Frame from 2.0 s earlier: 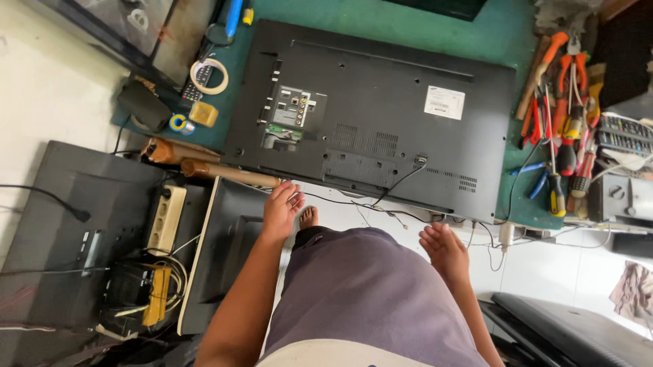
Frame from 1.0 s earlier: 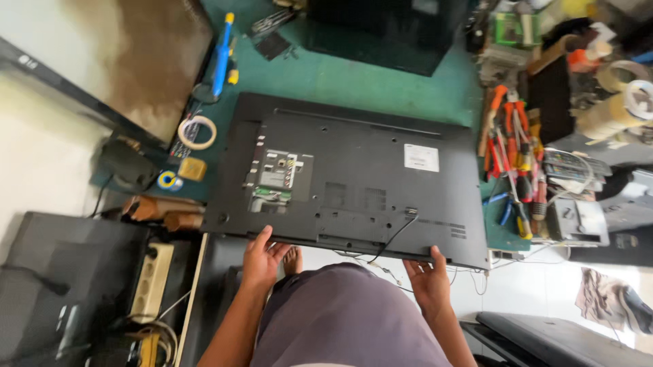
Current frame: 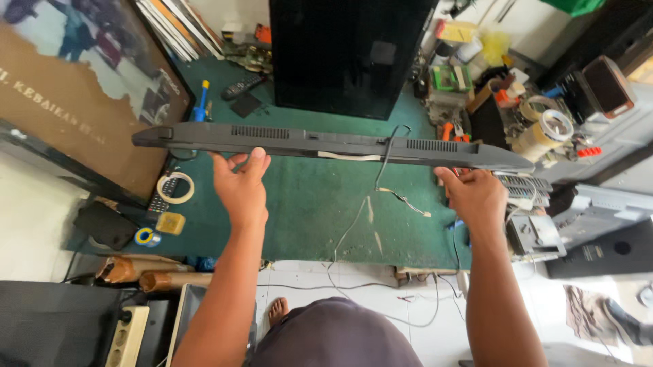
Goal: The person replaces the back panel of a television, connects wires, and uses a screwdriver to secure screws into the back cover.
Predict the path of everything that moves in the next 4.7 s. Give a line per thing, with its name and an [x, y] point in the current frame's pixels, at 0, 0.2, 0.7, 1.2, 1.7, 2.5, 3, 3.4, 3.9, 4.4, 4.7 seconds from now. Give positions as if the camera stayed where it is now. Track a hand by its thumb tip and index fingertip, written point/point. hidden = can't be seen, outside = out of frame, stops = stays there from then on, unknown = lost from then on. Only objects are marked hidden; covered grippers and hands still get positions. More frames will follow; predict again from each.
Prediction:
black flat-screen Samsung television: [332, 146] [346, 135] [352, 122] [351, 119] [348, 117] [347, 119] [346, 117] [346, 118] [339, 116] [350, 116] [345, 116]
left hand: [261, 155]/[216, 153] [261, 141]/[212, 142] [276, 119]/[267, 99] [268, 118]/[253, 92] [259, 117]/[253, 80] [289, 108]/[282, 94] stops
right hand: [437, 177]/[457, 190] [444, 159]/[474, 162] [445, 140]/[448, 119] [428, 135]/[436, 119] [431, 129]/[442, 114] [430, 126]/[442, 110] [430, 126]/[440, 110] [431, 126]/[441, 110] [422, 127]/[434, 110] stops

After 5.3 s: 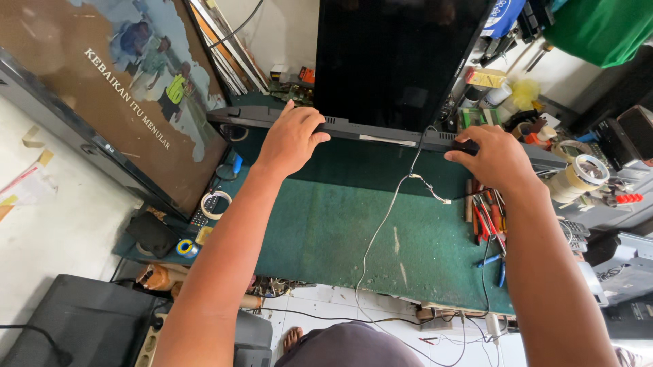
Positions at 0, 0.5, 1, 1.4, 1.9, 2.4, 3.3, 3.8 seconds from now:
left hand: [331, 140]/[323, 125] [330, 138]/[323, 123] [333, 137]/[324, 122] [331, 137]/[325, 125] [330, 139]/[318, 121] [339, 173]/[328, 175] [301, 162]/[268, 166] [331, 172]/[302, 168]

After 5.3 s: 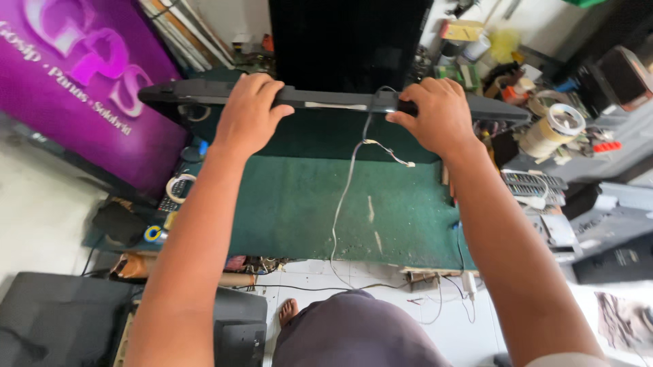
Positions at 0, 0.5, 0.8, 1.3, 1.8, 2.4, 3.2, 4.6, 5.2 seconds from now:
black flat-screen Samsung television: [332, 115] [316, 115] [320, 118] [318, 117] [307, 110] [315, 109] [312, 153] [319, 218] [330, 197]
thin gray power cord: [335, 224] [335, 224] [335, 224] [335, 224] [332, 250] [329, 252] [368, 265] stops
left hand: [290, 109]/[280, 85] [285, 113]/[270, 87] [285, 118]/[269, 92] [285, 118]/[269, 88] [275, 103]/[268, 82] [287, 104]/[273, 83] [289, 170]/[274, 136] [258, 289]/[262, 285] [272, 271]/[275, 266]
right hand: [389, 121]/[404, 98] [421, 187]/[407, 187] [384, 170]/[380, 168] [370, 166]/[370, 162] [437, 295]/[444, 301] [433, 317]/[430, 318] [436, 209]/[433, 187] [398, 291]/[404, 300] [392, 274]/[387, 272]

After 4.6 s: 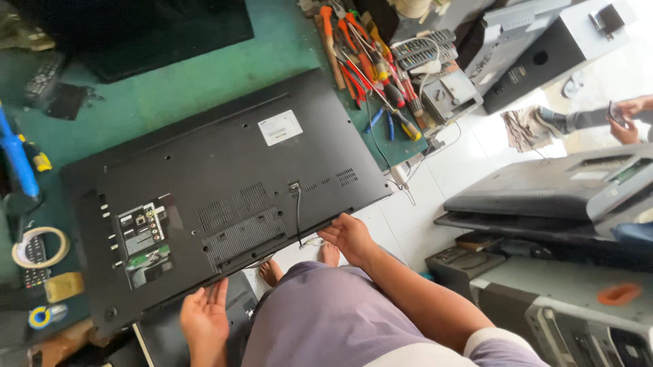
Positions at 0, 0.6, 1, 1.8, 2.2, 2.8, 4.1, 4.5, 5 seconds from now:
black flat-screen Samsung television: [225, 199] [229, 166] [234, 174] stops
gray plastic stool: [378, 280] [378, 280] [378, 280] [399, 280] [383, 275] hidden [324, 269] stops
left hand: [203, 297]/[206, 290] [209, 270]/[212, 262] [221, 281]/[221, 274] [194, 325]/[190, 319] [237, 299]/[234, 298] [257, 272]/[265, 270] [258, 226]/[253, 200] [271, 225]/[264, 199] [258, 216]/[263, 219]
right hand: [336, 229]/[345, 235] [328, 212]/[323, 211] [348, 223]/[344, 210] [408, 298]/[437, 297] [373, 297]/[389, 283] [402, 258]/[402, 257] [372, 240]/[381, 227] stops

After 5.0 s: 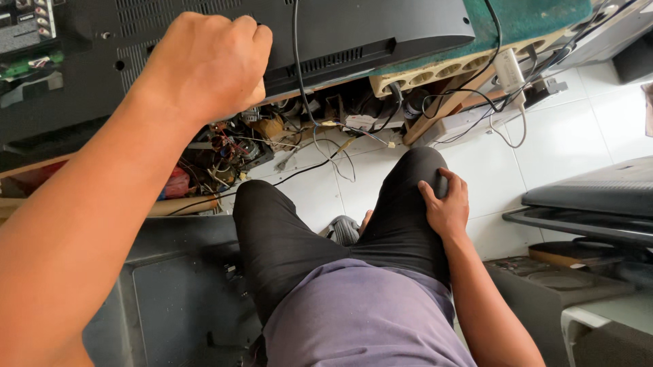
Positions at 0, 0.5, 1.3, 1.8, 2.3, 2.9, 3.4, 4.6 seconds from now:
thin gray power cord: [308, 110] [308, 110] [308, 110] [308, 110] [308, 110] [308, 110] [308, 110] [345, 21]
left hand: [234, 68]/[238, 70] [231, 70]/[235, 69] [302, 98]/[308, 48] [313, 88]/[311, 45] [278, 101]/[286, 65] [140, 143]/[93, 119] [152, 146]/[106, 122] [45, 146]/outside

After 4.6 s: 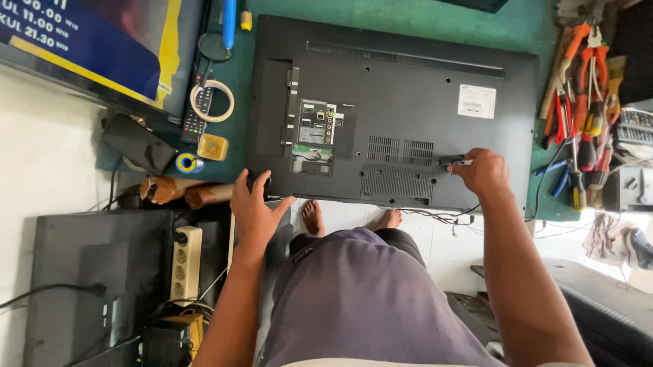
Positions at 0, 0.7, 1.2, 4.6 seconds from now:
thin gray power cord: [467, 211] [439, 276] [439, 259] hidden
yellow and black screwdriver: [576, 187] [576, 187] [576, 187] [512, 254]
left hand: [292, 202]/[266, 176] [277, 195]/[251, 174] [256, 161]/[231, 163] outside
right hand: [453, 175]/[468, 165] [464, 263]/[468, 266] [448, 293]/[460, 289] [484, 290]/[481, 278]

